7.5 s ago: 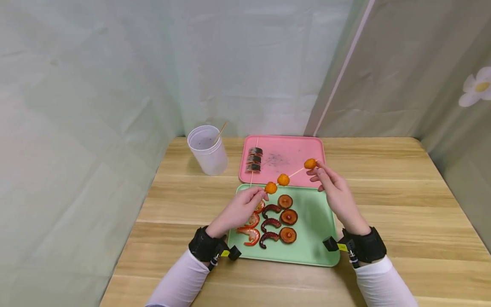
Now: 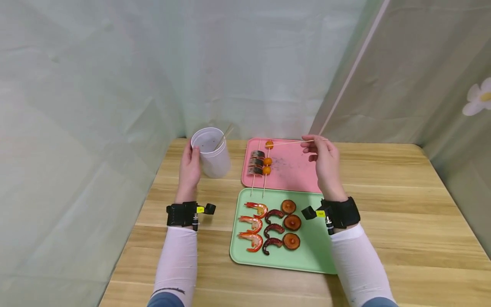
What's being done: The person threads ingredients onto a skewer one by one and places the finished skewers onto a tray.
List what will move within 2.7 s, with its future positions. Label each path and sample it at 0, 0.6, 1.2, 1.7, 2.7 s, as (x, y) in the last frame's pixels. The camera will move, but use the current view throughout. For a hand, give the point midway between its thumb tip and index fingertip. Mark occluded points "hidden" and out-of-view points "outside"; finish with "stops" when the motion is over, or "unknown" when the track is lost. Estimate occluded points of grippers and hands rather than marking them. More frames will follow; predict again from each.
bamboo skewer: (296, 142) (293, 164) (293, 167) (293, 168) (288, 163)
left hand: (185, 141) (185, 141) (182, 141) (213, 145) (250, 178)
right hand: (302, 137) (316, 157) (313, 158) (311, 159) (306, 157)

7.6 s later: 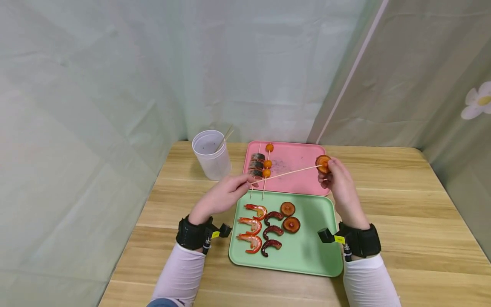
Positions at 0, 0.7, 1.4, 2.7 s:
bamboo skewer: (287, 173) (285, 169) (284, 169) (298, 172)
brown shiitake mushroom: (324, 165) (322, 165) (327, 163) (288, 176)
left hand: (246, 185) (245, 185) (245, 183) (258, 188)
right hand: (317, 162) (317, 160) (321, 159) (280, 176)

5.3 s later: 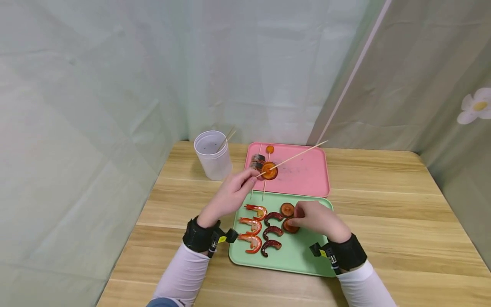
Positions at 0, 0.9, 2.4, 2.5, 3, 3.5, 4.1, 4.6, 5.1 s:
bamboo skewer: (291, 159) (291, 158) (291, 160) (292, 162) (297, 172) (300, 180) stops
brown shiitake mushroom: (269, 171) (269, 170) (269, 171) (271, 174) (274, 180) (276, 186) stops
brown shiitake mushroom: (291, 225) (290, 226) (320, 180) (325, 178) (335, 174) (339, 174) (337, 175) (333, 175) (314, 178)
left hand: (251, 179) (251, 179) (251, 180) (252, 181) (256, 186) (257, 190) stops
right hand: (286, 222) (283, 225) (310, 180) (316, 176) (327, 169) (331, 165) (330, 166) (328, 166) (310, 171)

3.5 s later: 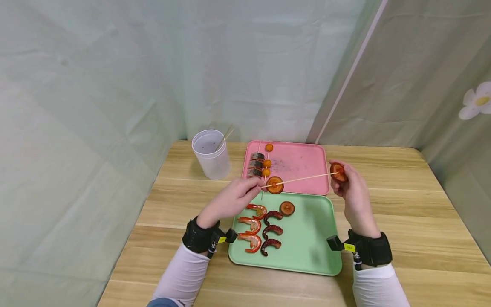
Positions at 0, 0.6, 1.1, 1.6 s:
brown shiitake mushroom: (338, 172) (336, 173) (332, 174) (314, 177)
right hand: (330, 164) (330, 164) (327, 165) (309, 170)

